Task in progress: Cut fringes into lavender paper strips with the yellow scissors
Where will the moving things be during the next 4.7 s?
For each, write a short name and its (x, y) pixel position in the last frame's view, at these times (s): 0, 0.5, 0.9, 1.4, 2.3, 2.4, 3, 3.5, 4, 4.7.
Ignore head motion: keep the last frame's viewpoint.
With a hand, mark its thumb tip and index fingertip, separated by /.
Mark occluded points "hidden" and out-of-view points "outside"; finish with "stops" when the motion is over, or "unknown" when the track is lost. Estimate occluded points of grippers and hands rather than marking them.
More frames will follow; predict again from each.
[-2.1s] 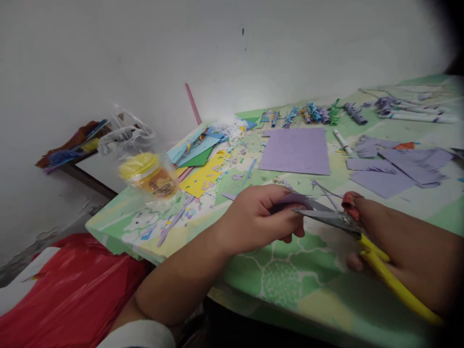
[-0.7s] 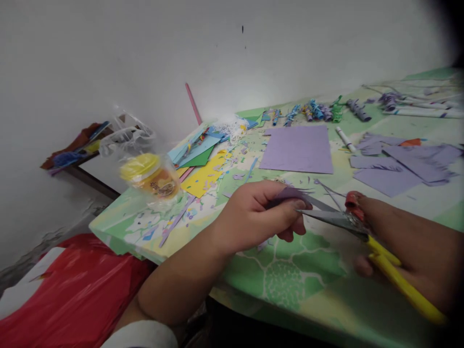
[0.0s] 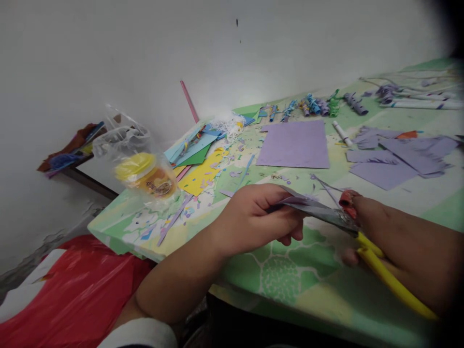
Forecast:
yellow-handled scissors: (352, 226) (353, 228) (361, 224) (356, 226) (356, 219) (356, 216) (353, 225) stops
lavender paper strip: (297, 201) (300, 205) (290, 197) (297, 200) (295, 199) (295, 195) (296, 197) (299, 200) (290, 194) (296, 202)
left hand: (303, 218)/(303, 226) (306, 219)/(307, 231) (303, 216)/(305, 221) (304, 218)/(304, 227) (309, 215)/(311, 220) (306, 212)/(310, 217) (305, 210)/(299, 231) (307, 214)/(307, 227) (303, 206)/(299, 225) (307, 218)/(309, 231)
right hand: (341, 246)/(331, 213) (337, 240)/(334, 216) (355, 243)/(347, 206) (346, 239)/(335, 208) (348, 234)/(348, 215) (343, 234)/(347, 210) (344, 245)/(333, 214) (335, 238)/(338, 218) (340, 242)/(331, 208) (337, 244)/(332, 217)

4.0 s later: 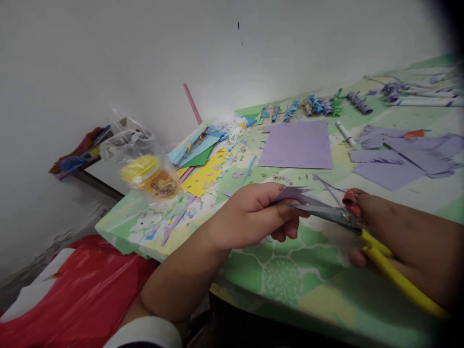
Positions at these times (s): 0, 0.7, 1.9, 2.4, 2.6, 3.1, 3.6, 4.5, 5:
yellow-handled scissors: (356, 225) (357, 228) (357, 227) (357, 217) (364, 218) (360, 223) stops
lavender paper strip: (291, 194) (298, 202) (296, 200) (295, 192) (289, 185) (298, 195) (301, 200) stops
left hand: (304, 207)/(301, 225) (308, 219)/(311, 232) (308, 216)/(311, 225) (304, 209)/(305, 219) (304, 198)/(299, 213) (308, 204)/(293, 231) (310, 211)/(313, 226) (306, 207)/(294, 234) (309, 214)/(312, 230)
right hand: (344, 244)/(334, 209) (340, 246)/(335, 218) (344, 240)/(337, 219) (343, 232)/(340, 210) (345, 234)/(340, 206) (349, 246)/(334, 214) (350, 248)/(341, 229) (348, 245)/(340, 229) (347, 239)/(337, 231)

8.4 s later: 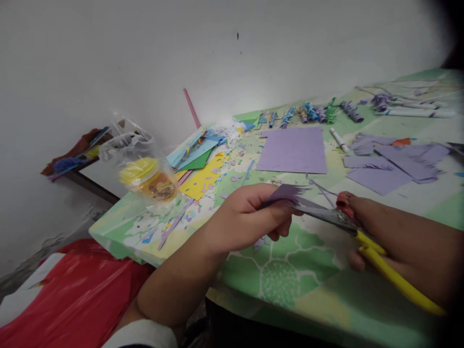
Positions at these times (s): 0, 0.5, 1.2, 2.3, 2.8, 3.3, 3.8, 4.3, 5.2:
lavender paper strip: (286, 193) (296, 202) (288, 195) (299, 208) (296, 201) (301, 206) (301, 206) (292, 216) (300, 206)
left hand: (300, 210)/(296, 226) (303, 213)/(292, 240) (296, 207)/(292, 228) (299, 222)/(300, 238) (298, 211)/(296, 236) (300, 217)/(296, 242) (303, 216)/(295, 241) (304, 231)/(299, 240) (301, 220)/(304, 244)
right hand: (339, 246)/(331, 217) (339, 245)/(333, 222) (345, 248)/(330, 208) (343, 249)/(335, 216) (340, 250)/(329, 212) (342, 249)/(330, 213) (339, 246)/(331, 219) (335, 249)/(333, 217) (339, 249)/(328, 212)

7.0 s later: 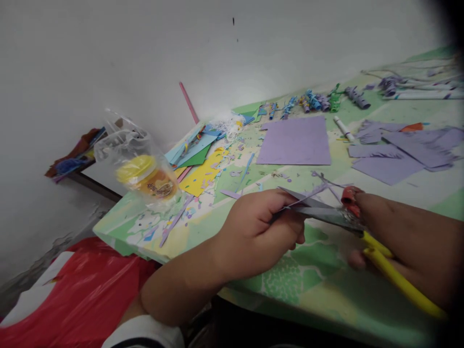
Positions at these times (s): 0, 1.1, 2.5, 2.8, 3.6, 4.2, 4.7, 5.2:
lavender paper strip: (302, 198) (300, 207) (309, 210) (311, 211) (310, 210) (301, 206) (295, 197) (302, 204)
left hand: (296, 219)/(302, 242) (320, 228)/(316, 236) (300, 227)/(308, 255) (302, 228)/(309, 257) (298, 229)/(308, 262) (323, 225)/(312, 240) (307, 217)/(304, 231) (306, 230)/(307, 245)
right hand: (349, 247)/(335, 196) (352, 242)/(340, 215) (354, 252)/(336, 212) (355, 250)/(338, 217) (351, 250)/(345, 192) (349, 246)/(335, 215) (351, 246)/(335, 207) (339, 241)/(328, 196)

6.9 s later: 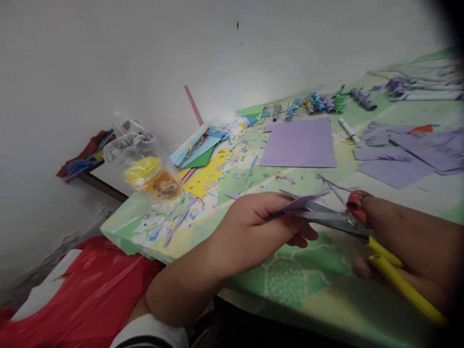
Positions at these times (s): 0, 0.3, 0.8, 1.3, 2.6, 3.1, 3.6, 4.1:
yellow-handled scissors: (362, 232) (362, 232) (365, 238) (365, 238) (369, 241) (368, 243) (366, 239) (367, 243)
lavender paper strip: (301, 202) (305, 200) (311, 210) (312, 212) (316, 213) (308, 214) (305, 209) (310, 216)
left hand: (309, 219)/(317, 235) (301, 218)/(310, 241) (306, 224)/(310, 252) (306, 228)/(314, 256) (313, 235)/(313, 263) (337, 237)/(326, 249) (310, 237)/(312, 255) (304, 241)/(319, 265)
right hand: (357, 251)/(345, 218) (355, 251)/(342, 212) (362, 254)/(342, 217) (358, 257)/(339, 214) (363, 260)/(343, 223) (362, 251)/(346, 227) (358, 252)/(341, 213) (362, 259)/(340, 214)

